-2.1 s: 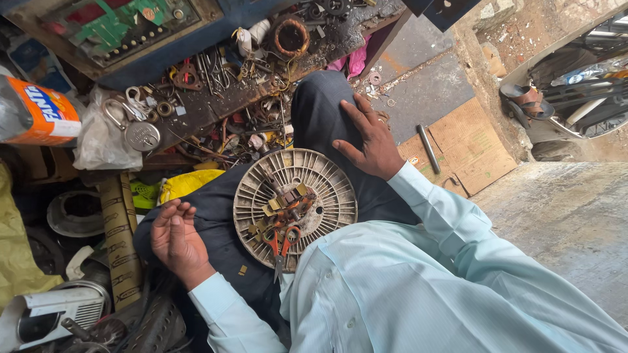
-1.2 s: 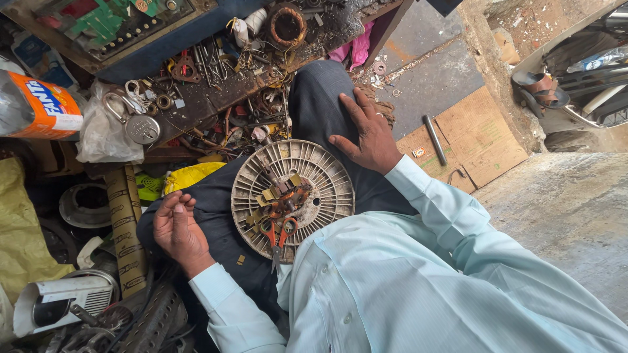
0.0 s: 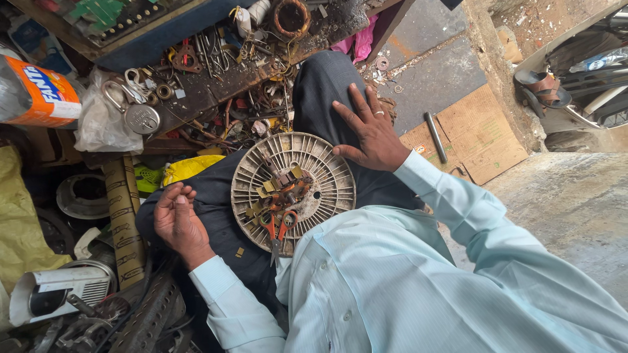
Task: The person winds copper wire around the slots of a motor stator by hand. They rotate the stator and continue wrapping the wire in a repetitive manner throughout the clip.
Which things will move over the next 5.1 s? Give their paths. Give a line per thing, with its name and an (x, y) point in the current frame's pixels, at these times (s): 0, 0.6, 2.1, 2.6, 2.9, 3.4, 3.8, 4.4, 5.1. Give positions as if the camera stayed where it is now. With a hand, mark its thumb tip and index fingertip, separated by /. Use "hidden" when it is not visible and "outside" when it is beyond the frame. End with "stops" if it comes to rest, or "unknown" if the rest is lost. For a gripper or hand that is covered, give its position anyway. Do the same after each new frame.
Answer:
small motor stator with copper windings and yellow insulation: (285, 187) (285, 187) (292, 181) (293, 182) (288, 176) (294, 178) (294, 176) stops
left hand: (183, 197)/(178, 190) (178, 194)/(173, 186) (286, 188)/(280, 185) (291, 187)/(282, 183) (294, 202)/(292, 183) (306, 202)/(299, 186) (311, 206)/(300, 192) (304, 175)/(299, 166) (285, 185)/(277, 178)
right hand: (334, 154)/(335, 105) (362, 176)/(324, 105) (303, 180)/(284, 175) (303, 177)/(298, 167) (315, 196)/(314, 183) (305, 169)/(299, 166) (296, 159)/(292, 153) (290, 160)/(284, 155) (289, 161)/(287, 154)

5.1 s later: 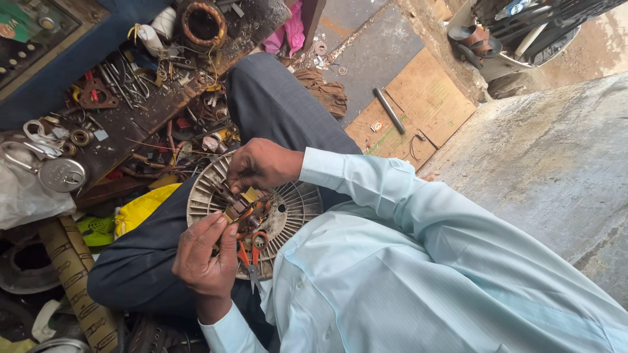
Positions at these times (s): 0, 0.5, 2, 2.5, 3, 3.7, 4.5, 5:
small motor stator with copper windings and yellow insulation: (245, 206) (242, 207) (196, 232) stops
thin copper wire: hidden hidden (213, 207) (204, 190) (193, 190) (196, 175) (220, 206) (216, 199)
left hand: (235, 223)/(224, 219) (234, 219)/(225, 216) (196, 205)/(192, 202) (204, 191)/(194, 193) (194, 220)/(186, 221) (197, 196)/(188, 194) (202, 212)/(202, 207) (215, 187)/(201, 190)
right hand: (236, 192)/(232, 186) (235, 193)/(230, 188) (265, 218)/(265, 216) unknown

